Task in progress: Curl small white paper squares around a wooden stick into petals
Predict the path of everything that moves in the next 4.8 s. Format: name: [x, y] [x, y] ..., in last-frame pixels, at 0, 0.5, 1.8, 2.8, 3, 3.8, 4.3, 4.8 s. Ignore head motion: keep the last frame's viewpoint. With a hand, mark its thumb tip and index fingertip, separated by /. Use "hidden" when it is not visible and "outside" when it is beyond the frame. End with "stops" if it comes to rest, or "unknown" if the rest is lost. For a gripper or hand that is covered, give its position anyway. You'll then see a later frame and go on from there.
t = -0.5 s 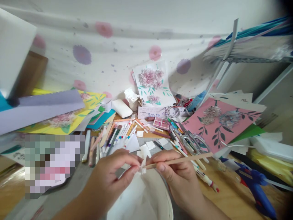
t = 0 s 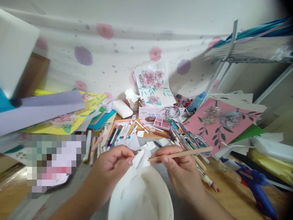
wooden stick: [181, 154] [181, 150] [181, 153] [177, 155] [178, 156] [182, 166] [183, 166] [180, 167]
small white paper square: [141, 159] [143, 154] [148, 164] [143, 163] [142, 163] [141, 161] [143, 161] [141, 164]
left hand: [134, 156]/[135, 162] [128, 154]/[132, 161] [141, 173]/[140, 158] [138, 167]/[137, 173] [137, 166]/[135, 173] [138, 165]/[135, 171] [137, 166]/[138, 171] [135, 167]/[137, 175]
right hand: [162, 153]/[161, 153] [160, 150]/[157, 148] [167, 158]/[164, 157] [162, 157]/[160, 157] [162, 159]/[161, 158] [155, 167]/[153, 165] [156, 166]/[152, 166] [154, 171]/[148, 170]

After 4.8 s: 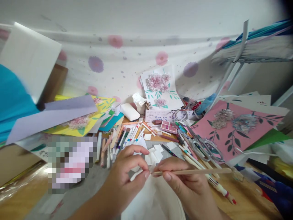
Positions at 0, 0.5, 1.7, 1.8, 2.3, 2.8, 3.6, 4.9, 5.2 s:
wooden stick: [191, 172] [192, 163] [195, 166] [195, 167] [196, 167] [195, 164] [172, 150] [199, 165] [200, 171]
small white paper square: [151, 167] [150, 171] [153, 172] [153, 172] [151, 169] [150, 174] hidden hidden hidden
small white paper square: hidden hidden hidden hidden hidden hidden [157, 154] [155, 173] [155, 176]
left hand: [145, 169]/[147, 177] [142, 162]/[141, 171] [150, 171]/[150, 180] [150, 171]/[149, 181] [144, 165]/[144, 164] [143, 164]/[141, 176] [142, 158]/[144, 169] [150, 173]/[155, 176] [151, 173]/[153, 180]
right hand: [163, 174]/[158, 172] [171, 167]/[168, 167] [177, 174]/[174, 171] [176, 175]/[173, 171] [174, 173]/[170, 172] [175, 171]/[172, 170] [160, 155]/[158, 156] [180, 169]/[177, 166] [176, 177]/[174, 173]

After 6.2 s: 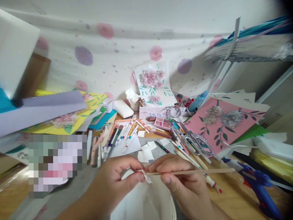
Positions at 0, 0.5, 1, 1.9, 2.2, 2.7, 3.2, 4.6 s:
wooden stick: [190, 172] [192, 175] [193, 176] [194, 176] [194, 182] [192, 147] [194, 154] [187, 167]
small white paper square: [146, 177] [147, 176] [146, 176] [143, 168] [143, 171] [154, 157] [152, 165] [147, 177]
left hand: [143, 172]/[141, 181] [143, 173]/[141, 182] [143, 172]/[142, 182] [145, 177]/[138, 161] [140, 169]/[137, 161] [135, 167]/[134, 160] [139, 179]/[146, 186] [141, 173]/[141, 182]
right hand: [162, 177]/[159, 174] [162, 177]/[158, 174] [160, 176]/[157, 174] [159, 174]/[154, 172] [158, 177]/[152, 176] [177, 145]/[176, 147] [173, 156]/[171, 155] [163, 174]/[162, 170]

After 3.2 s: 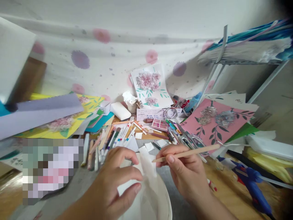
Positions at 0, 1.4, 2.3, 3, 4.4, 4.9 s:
wooden stick: [186, 153] [180, 166] [182, 175] [184, 175] [192, 146] [178, 162]
small white paper square: [148, 166] [143, 178] [142, 178] [143, 177] [154, 157] [145, 178]
left hand: [135, 180]/[143, 187] [138, 174]/[137, 183] [137, 174]/[137, 186] [139, 174]/[140, 185] [128, 197]/[129, 209] [137, 176]/[138, 185]
right hand: [167, 156]/[166, 155] [158, 174]/[157, 169] [155, 180]/[151, 174] [155, 176]/[152, 171] [175, 144]/[173, 145] [159, 169]/[157, 166]

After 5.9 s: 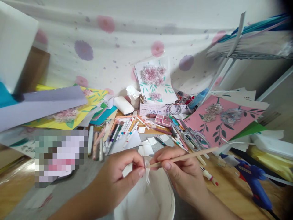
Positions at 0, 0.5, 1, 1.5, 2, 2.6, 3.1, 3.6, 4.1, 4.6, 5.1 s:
wooden stick: [184, 157] [184, 157] [185, 158] [185, 157] [185, 158] [187, 160] [187, 160] [187, 161] [188, 152] [188, 165] [196, 141]
small white paper square: [147, 170] [147, 171] [148, 171] [147, 171] [147, 171] [147, 171] [146, 171] [146, 172] [148, 166] [146, 170] [159, 154]
left hand: [142, 166]/[141, 176] [141, 167]/[141, 176] [142, 167]/[141, 176] [141, 167]/[141, 177] [141, 166]/[141, 177] [141, 166]/[141, 177] [142, 166]/[141, 176] [142, 165]/[141, 175] [139, 162]/[139, 177] [143, 165]/[140, 175] [137, 161]/[136, 174]
right hand: [164, 165]/[161, 161] [164, 163]/[162, 160] [163, 165]/[160, 162] [165, 163]/[162, 161] [165, 165]/[162, 162] [163, 167]/[159, 165] [163, 166]/[161, 163] [162, 167]/[159, 165] [167, 157]/[166, 155] [160, 169]/[157, 168] [183, 141]/[181, 141]

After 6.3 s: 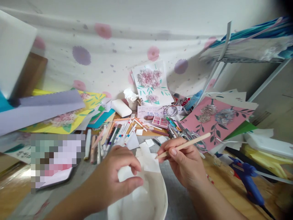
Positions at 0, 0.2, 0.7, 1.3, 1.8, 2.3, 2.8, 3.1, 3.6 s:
wooden stick: [183, 146] [180, 154] [183, 165] [184, 166] [184, 166] [186, 170] [187, 168] [187, 172] [185, 169]
small white paper square: [150, 161] [144, 170] [138, 172] [138, 175] [138, 175] [138, 175] [141, 170] [143, 169] [142, 165]
left hand: [139, 174]/[139, 174] [141, 169]/[141, 158] [139, 166]/[137, 173] [139, 168]/[137, 172] [139, 168]/[137, 173] [140, 167]/[137, 173] [136, 160]/[132, 160] [142, 170]/[139, 171] [139, 167]/[138, 171]
right hand: [169, 151]/[168, 150] [163, 160]/[162, 158] [163, 172]/[160, 166] [161, 175]/[158, 168] [160, 174]/[158, 168] [159, 175]/[156, 169] [157, 171]/[154, 168] [154, 174]/[151, 170] [153, 170]/[150, 167]

